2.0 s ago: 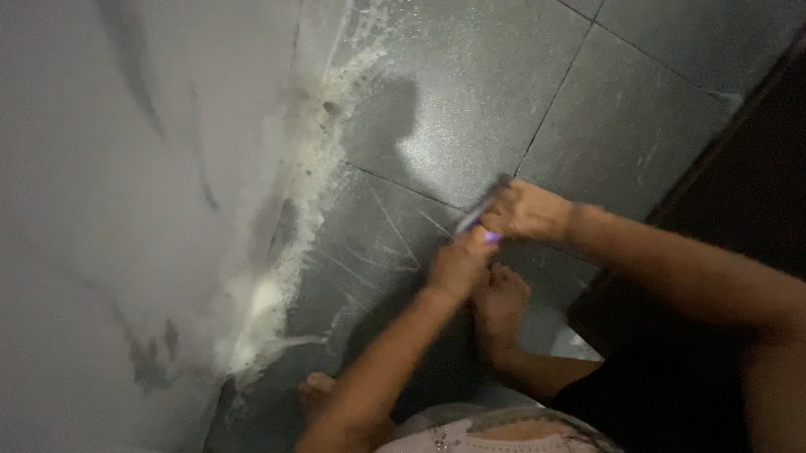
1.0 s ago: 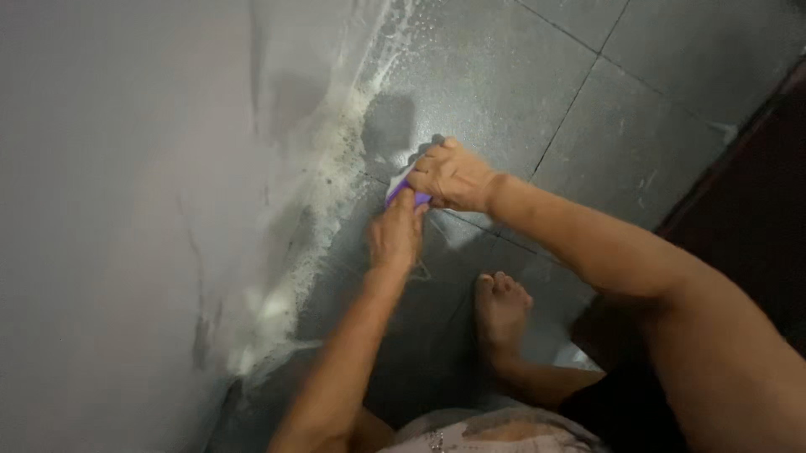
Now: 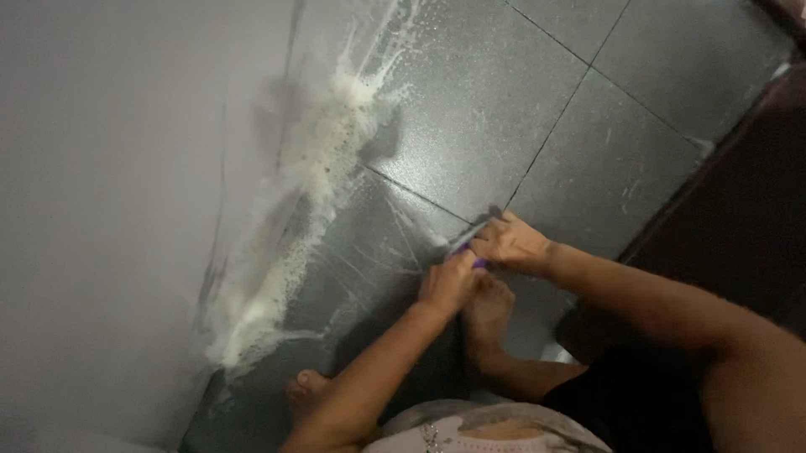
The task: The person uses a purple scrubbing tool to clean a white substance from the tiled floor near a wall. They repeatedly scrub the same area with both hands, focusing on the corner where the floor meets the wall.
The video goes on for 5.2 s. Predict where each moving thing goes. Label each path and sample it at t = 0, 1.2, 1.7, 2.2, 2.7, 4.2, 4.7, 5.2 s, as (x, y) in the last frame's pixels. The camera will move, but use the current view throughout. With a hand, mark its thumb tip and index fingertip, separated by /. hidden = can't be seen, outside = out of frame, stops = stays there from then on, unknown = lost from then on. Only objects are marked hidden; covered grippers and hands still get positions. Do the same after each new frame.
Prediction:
purple and white scrub brush: (471, 248) (416, 196) (383, 140) (467, 218) (420, 72) (421, 222) (381, 107) (403, 231)
left hand: (482, 274)/(472, 267) (417, 206)/(413, 208) (382, 151)/(374, 152) (470, 240)/(464, 245) (418, 81)/(411, 77) (436, 245)/(424, 245) (385, 111)/(369, 109) (413, 243)/(406, 242)
right hand: (473, 251)/(480, 249) (404, 205)/(418, 195) (370, 139)/(374, 125) (462, 222)/(462, 217) (422, 89)/(424, 69) (426, 232)/(426, 223) (387, 117)/(389, 98) (405, 238)/(407, 226)

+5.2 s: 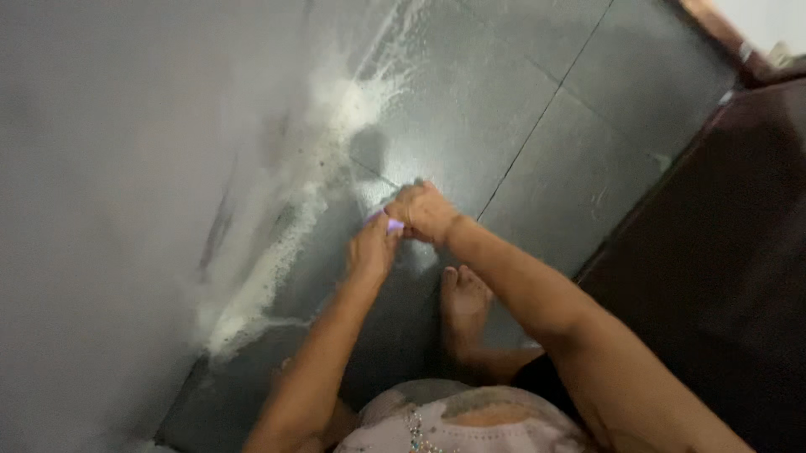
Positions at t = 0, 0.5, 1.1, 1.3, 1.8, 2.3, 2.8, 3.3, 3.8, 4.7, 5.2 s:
purple and white scrub brush: (390, 219) (400, 262) (363, 213) (366, 219) (352, 197) (386, 249) (328, 175) (407, 262) (370, 179) (319, 211) (370, 264)
left hand: (399, 228)/(392, 229) (413, 277)/(403, 273) (367, 232)/(355, 210) (353, 224)/(350, 229) (354, 209)/(345, 200) (402, 273)/(386, 264) (333, 177)/(320, 171) (416, 278)/(404, 278) (376, 190)/(365, 182) (329, 218)/(312, 216) (379, 281)/(370, 281)
right hand: (392, 227)/(394, 215) (401, 270)/(398, 259) (377, 224)/(363, 201) (375, 237)/(359, 211) (348, 199)/(354, 191) (391, 253)/(392, 251) (337, 183)/(333, 164) (406, 259)/(415, 260) (376, 183)/(375, 174) (317, 201)/(321, 202) (372, 266)/(379, 262)

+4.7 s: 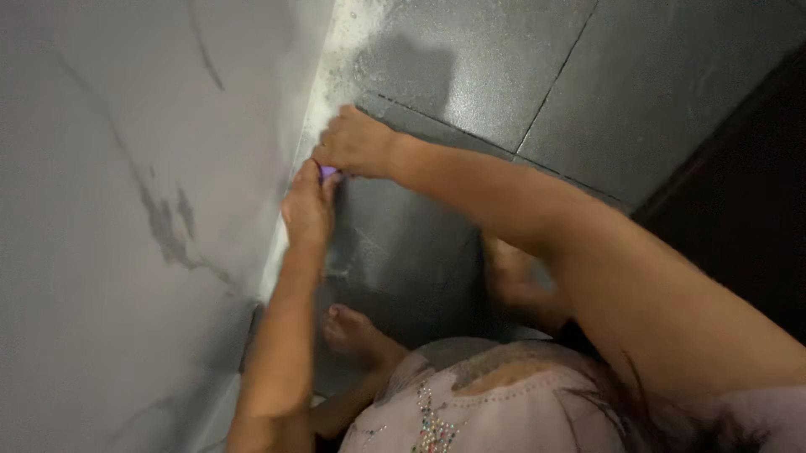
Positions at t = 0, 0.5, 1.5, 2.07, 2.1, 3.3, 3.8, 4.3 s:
purple and white scrub brush: (327, 167) (394, 218) (355, 181) (449, 192) (458, 193) (423, 149) (381, 85) (379, 107)
left hand: (338, 174)/(322, 174) (406, 235)/(398, 235) (361, 189)/(350, 190) (459, 213)/(449, 209) (478, 220)/(465, 215) (438, 166)/(426, 165) (383, 90)/(372, 77) (383, 117)/(372, 121)
right hand: (324, 155)/(328, 157) (396, 220)/(404, 214) (352, 175)/(358, 170) (445, 189)/(456, 188) (457, 195)/(467, 195) (427, 158)/(435, 149) (381, 87)/(384, 72) (368, 107)/(384, 102)

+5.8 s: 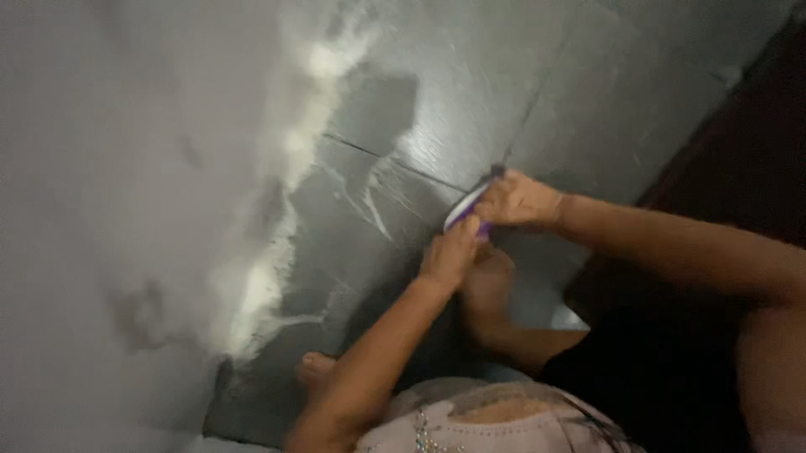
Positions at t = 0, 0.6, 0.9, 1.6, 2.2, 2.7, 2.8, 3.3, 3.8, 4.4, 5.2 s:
purple and white scrub brush: (472, 211) (380, 27) (423, 192) (365, 86) (390, 157) (372, 142) (397, 198) (355, 146) (397, 228) (328, 111) (351, 186)
left hand: (483, 237)/(477, 230) (378, 41)/(371, 18) (437, 220)/(423, 207) (373, 93)/(359, 94) (383, 163)/(391, 184) (375, 156)/(368, 150) (406, 215)/(396, 203) (358, 150)/(346, 143) (416, 245)/(403, 245) (336, 113)/(316, 114) (365, 194)/(349, 196)
right hand: (482, 222)/(479, 210) (393, 42)/(385, 26) (428, 189)/(435, 192) (370, 94)/(369, 76) (391, 155)/(393, 150) (372, 139)/(377, 129) (408, 197)/(411, 189) (353, 149)/(360, 137) (402, 228)/(409, 226) (345, 120)/(334, 102) (365, 197)/(356, 179)

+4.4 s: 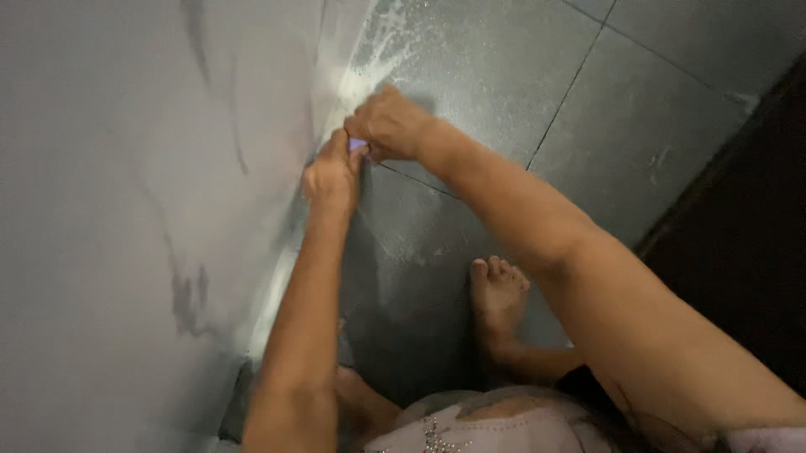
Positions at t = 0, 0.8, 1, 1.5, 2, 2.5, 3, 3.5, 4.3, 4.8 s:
purple and white scrub brush: (356, 142) (374, 211) (374, 217) (353, 181) (409, 244) (352, 164) (388, 235) (353, 190) (335, 204) (385, 301)
left hand: (364, 145)/(345, 145) (386, 219)/(371, 220) (383, 236)/(367, 215) (357, 191)/(344, 187) (425, 265)/(411, 260) (360, 170)/(344, 167) (397, 248)/(384, 241) (361, 199)/(347, 187) (338, 210)/(328, 205) (403, 319)/(388, 316)
right hand: (371, 150)/(362, 135) (386, 221)/(379, 204) (391, 227)/(376, 207) (351, 188)/(356, 174) (412, 251)/(419, 246) (366, 172)/(359, 157) (386, 250)/(392, 234) (361, 190)/(362, 181) (338, 208)/(341, 197) (388, 299)/(393, 298)

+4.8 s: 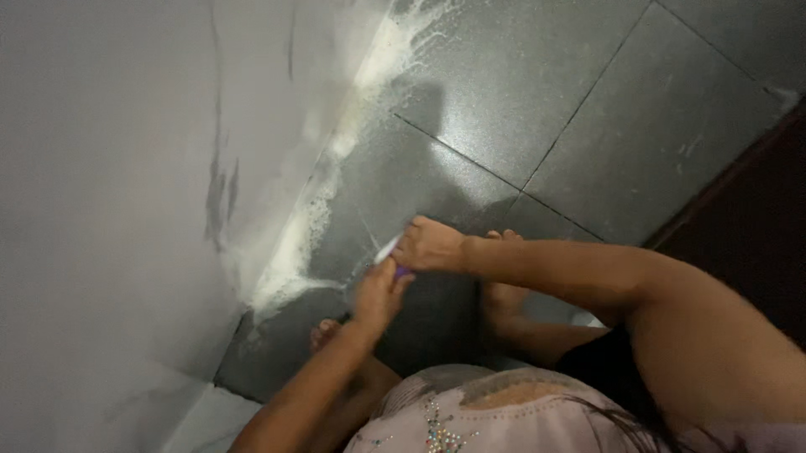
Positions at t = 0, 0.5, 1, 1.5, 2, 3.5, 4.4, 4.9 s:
purple and white scrub brush: (395, 257) (328, 188) (440, 199) (381, 90) (452, 214) (399, 69) (381, 172) (393, 192)
left hand: (412, 277)/(396, 274) (337, 196)/(324, 187) (454, 217)/(439, 217) (391, 90)/(372, 89) (467, 234)/(452, 230) (403, 79)/(390, 66) (386, 175)/(380, 177) (399, 202)/(392, 198)
right hand: (399, 255)/(405, 254) (334, 180)/(334, 179) (439, 196)/(450, 197) (396, 103)/(381, 76) (457, 211)/(462, 211) (395, 70)/(413, 68) (379, 185)/(389, 171) (396, 192)/(402, 189)

